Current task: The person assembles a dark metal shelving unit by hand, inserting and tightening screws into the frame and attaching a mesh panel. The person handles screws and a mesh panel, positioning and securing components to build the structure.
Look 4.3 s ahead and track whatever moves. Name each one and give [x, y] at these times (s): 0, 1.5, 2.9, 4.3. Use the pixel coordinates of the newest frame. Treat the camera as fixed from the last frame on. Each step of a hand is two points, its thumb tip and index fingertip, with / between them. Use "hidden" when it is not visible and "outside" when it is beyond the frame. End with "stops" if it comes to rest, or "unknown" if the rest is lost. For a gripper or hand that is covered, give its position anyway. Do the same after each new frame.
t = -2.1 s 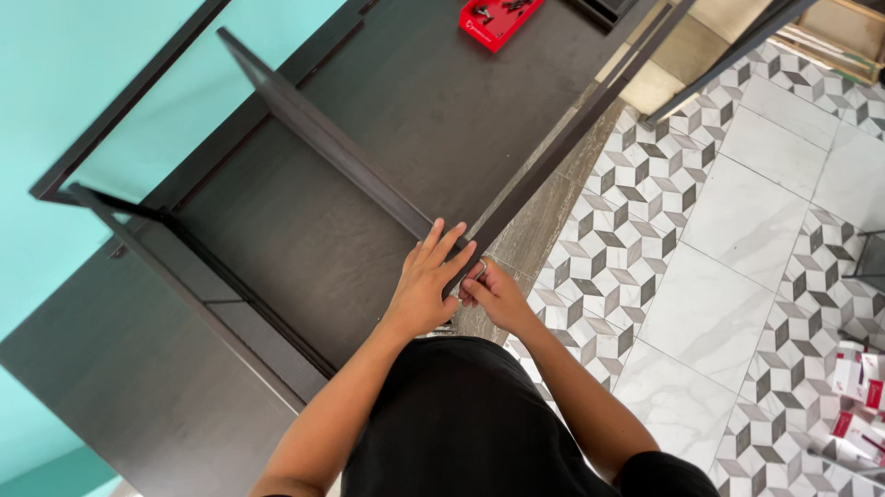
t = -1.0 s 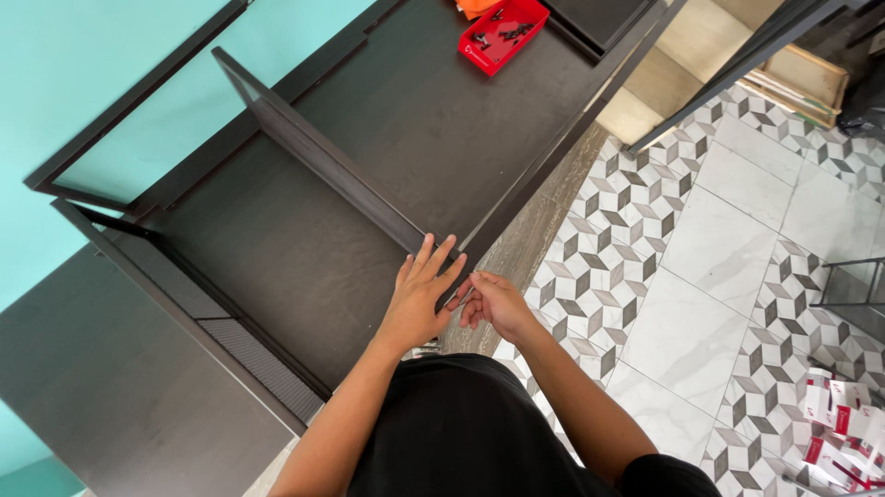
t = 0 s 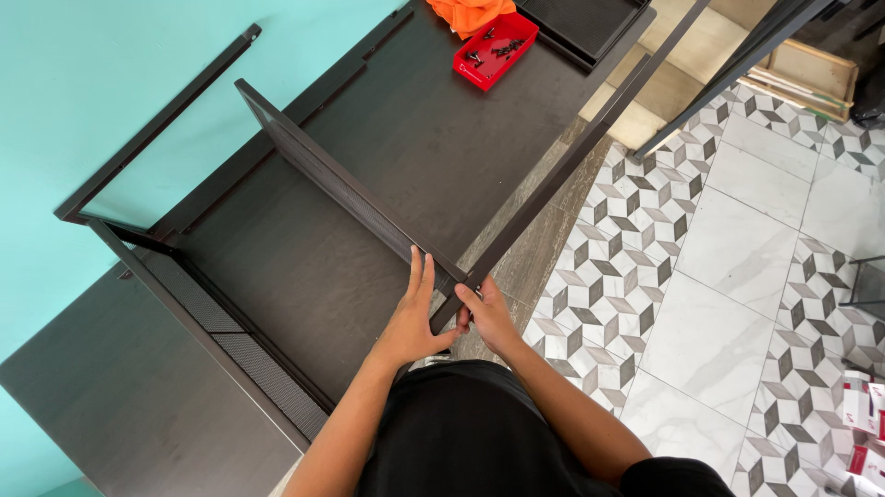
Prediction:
dark metal shelf frame with mesh panels: [339, 186] [331, 226] [294, 200] [281, 191]
left hand: [454, 333]/[425, 253] [176, 342]/[143, 330] [408, 334]/[423, 278] [397, 324]/[424, 294]
right hand: [460, 286]/[461, 277] [437, 295]/[437, 291] [421, 301]/[416, 288] [422, 307]/[421, 304]

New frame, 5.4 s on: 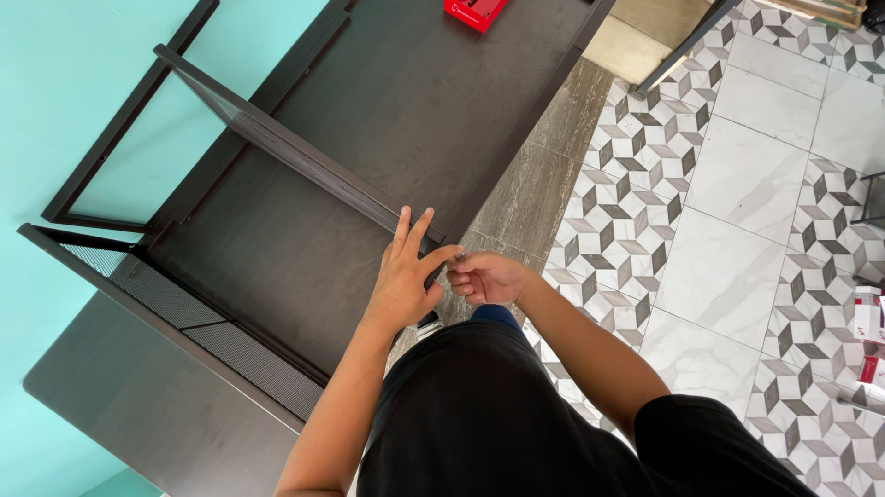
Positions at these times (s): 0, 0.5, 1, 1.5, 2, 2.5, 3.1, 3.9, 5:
dark metal shelf frame with mesh panels: [293, 152] [289, 148] [291, 148] [294, 147] [294, 149] [295, 147] [294, 152] [306, 171] [306, 177]
small silver hex key: [456, 261] [462, 254] [460, 248] [456, 250] [472, 248] [448, 256] [466, 238] [466, 261] [463, 273]
left hand: [432, 286]/[457, 251] [430, 286]/[451, 239] [430, 281]/[450, 246] [432, 280]/[453, 247] [430, 278]/[453, 245] [430, 279]/[453, 246] [428, 281]/[453, 245] [431, 293]/[455, 258] [430, 301]/[456, 269]
right hand: [455, 264]/[461, 268] [466, 244]/[471, 250] [459, 252]/[462, 241] [455, 267]/[448, 255] [455, 263]/[469, 244] [441, 269]/[441, 268] [475, 239]/[467, 224] [465, 277]/[461, 267] [455, 281]/[453, 276]

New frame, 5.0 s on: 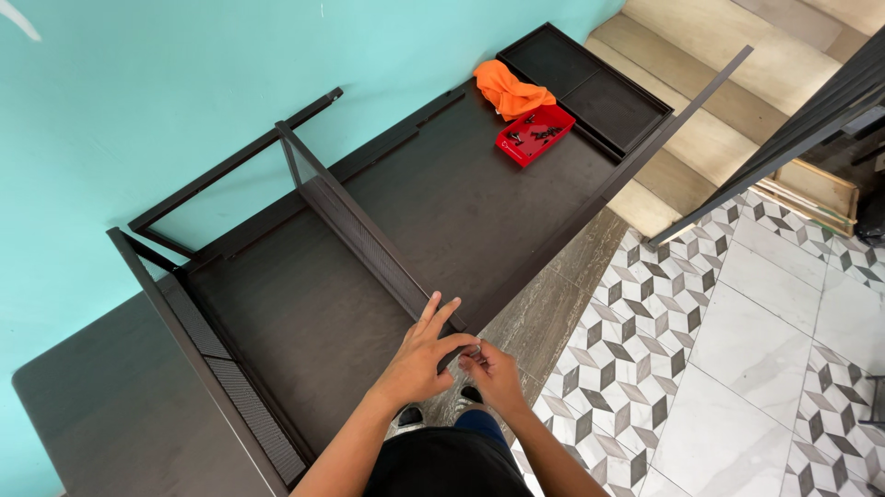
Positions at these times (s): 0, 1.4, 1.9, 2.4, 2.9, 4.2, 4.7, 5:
dark metal shelf frame with mesh panels: [359, 237] [361, 236] [359, 232] [378, 238] [358, 238] [348, 239] [335, 250] [346, 245]
small silver hex key: [473, 352] [470, 349] [471, 344] [488, 344] [470, 352] [461, 353] [455, 362] [463, 361]
left hand: [443, 371]/[473, 345] [449, 370]/[471, 340] [459, 372]/[472, 338] [451, 369]/[484, 340] [436, 376]/[467, 347] [435, 374]/[462, 345] [428, 384]/[454, 356] [434, 379]/[461, 353]
right hand: [465, 358]/[463, 353] [479, 344]/[464, 360] [482, 339]/[465, 356] [494, 341]/[494, 343] [465, 362]/[465, 356] [465, 355]/[465, 351] [459, 368]/[457, 362] [457, 366]/[460, 358]

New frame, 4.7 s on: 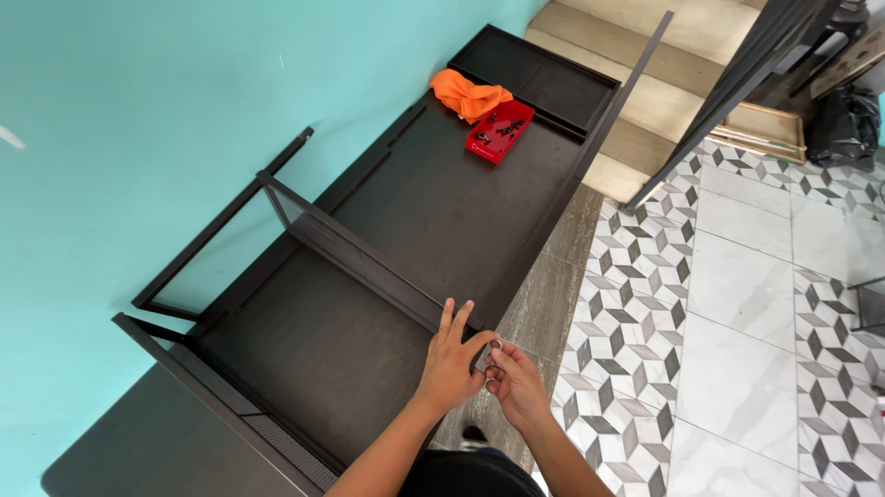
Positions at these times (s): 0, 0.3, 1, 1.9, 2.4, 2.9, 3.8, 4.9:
dark metal shelf frame with mesh panels: [362, 264] [372, 256] [380, 248] stops
small silver hex key: [494, 347] [501, 344] [503, 333] [501, 323] [499, 328] [499, 323] [496, 325] [501, 319]
left hand: [476, 369]/[494, 337] [480, 364]/[500, 332] [480, 359]/[505, 324] [475, 356]/[499, 320] [485, 349]/[502, 316] [492, 344]/[505, 311] [476, 353]/[504, 317] [477, 347]/[500, 312]
right hand: [499, 351]/[495, 346] [496, 349]/[497, 343] [499, 336]/[494, 333] [501, 334]/[500, 328] [495, 339]/[489, 338] [490, 338]/[491, 323] [495, 328]/[489, 327] [501, 324]/[500, 316]

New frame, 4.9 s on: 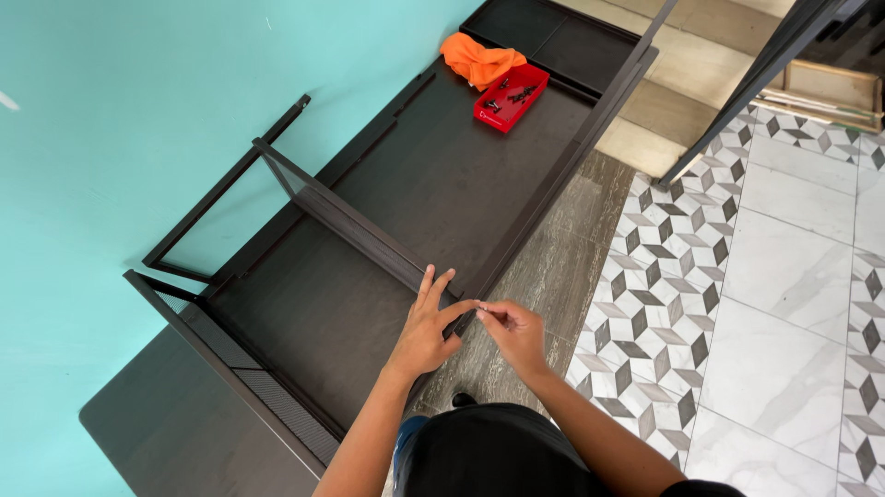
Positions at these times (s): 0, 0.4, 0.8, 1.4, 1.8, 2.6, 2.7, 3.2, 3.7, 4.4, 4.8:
right hand: [481, 314]/[480, 306] [486, 320]/[474, 321] [466, 336]/[477, 318] [468, 332]/[472, 327] [479, 322]/[470, 318] [495, 304]/[499, 294] [490, 309]/[492, 303] [482, 329]/[474, 329] [466, 345]/[467, 343] [468, 336]/[470, 335] [485, 320]/[489, 314]

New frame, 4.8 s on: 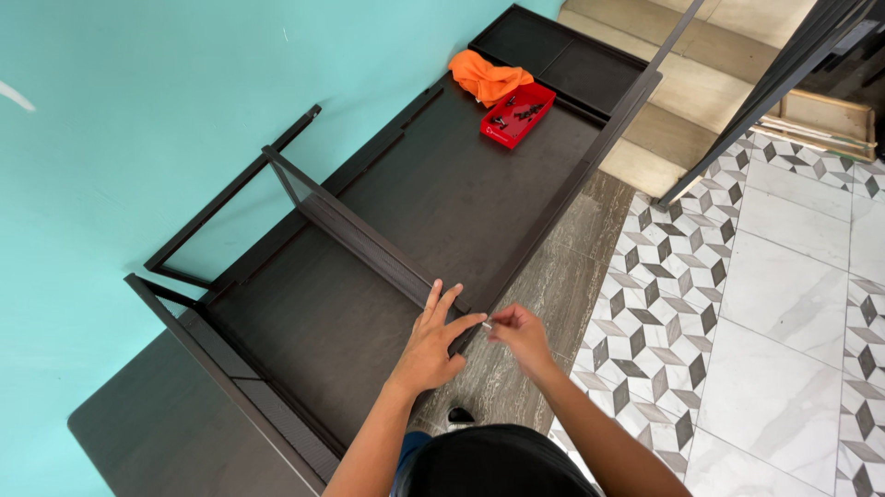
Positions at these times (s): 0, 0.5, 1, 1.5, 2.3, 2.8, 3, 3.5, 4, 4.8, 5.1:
dark metal shelf frame with mesh panels: [357, 237] [355, 237] [352, 236] [353, 237] [359, 239] [358, 236] [359, 238] [364, 234] [372, 222] stops
small silver hex key: [488, 324] [490, 321] [482, 325] [482, 325] [486, 328] [493, 319] [492, 322] [491, 322] [496, 310] [501, 305] [503, 303]
left hand: [451, 358]/[482, 317] [451, 356]/[481, 316] [452, 357]/[480, 317] [456, 355]/[479, 316] [453, 358]/[485, 322] [453, 358]/[484, 323] [453, 359]/[485, 323] [458, 349]/[486, 313] [472, 336]/[494, 302] [464, 338]/[495, 303] [463, 339]/[494, 304]
right hand: [490, 325]/[494, 319] [503, 315]/[507, 300] [481, 341]/[480, 334] [473, 345]/[475, 348] [485, 338]/[480, 330] [501, 320]/[496, 309] [502, 316]/[499, 303] [493, 328]/[492, 319] [482, 332]/[483, 325] [509, 301]/[503, 290] [514, 297]/[515, 283]

